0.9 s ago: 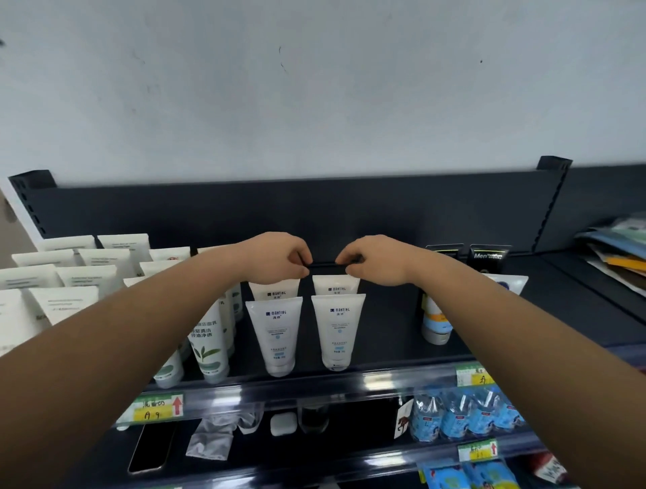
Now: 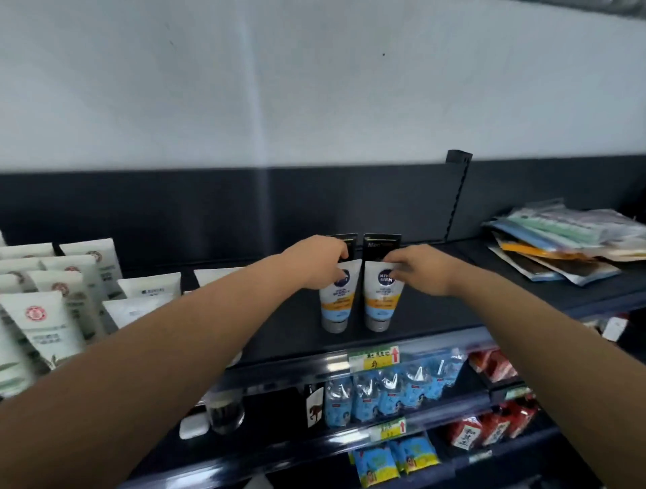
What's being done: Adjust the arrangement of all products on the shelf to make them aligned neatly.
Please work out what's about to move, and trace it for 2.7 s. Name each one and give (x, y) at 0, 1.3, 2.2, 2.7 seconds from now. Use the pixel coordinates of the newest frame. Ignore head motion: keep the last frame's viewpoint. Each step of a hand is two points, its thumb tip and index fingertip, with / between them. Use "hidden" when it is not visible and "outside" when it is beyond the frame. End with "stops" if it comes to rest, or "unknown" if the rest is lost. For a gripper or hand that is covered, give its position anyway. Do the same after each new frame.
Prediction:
white and yellow Nivea tube: (339, 295) (346, 307) stops
white and yellow Nivea tube: (382, 295) (402, 300) stops
black face wash tube: (345, 249) (345, 249) (344, 263) (341, 262)
black face wash tube: (381, 250) (381, 250) (392, 259) (392, 258)
left hand: (344, 274)/(346, 257) (347, 237)/(339, 209) (341, 254)/(342, 263) (315, 245)/(302, 222)
right hand: (391, 273)/(382, 269) (386, 234)/(377, 221) (397, 250)/(388, 254) (380, 249)/(371, 236)

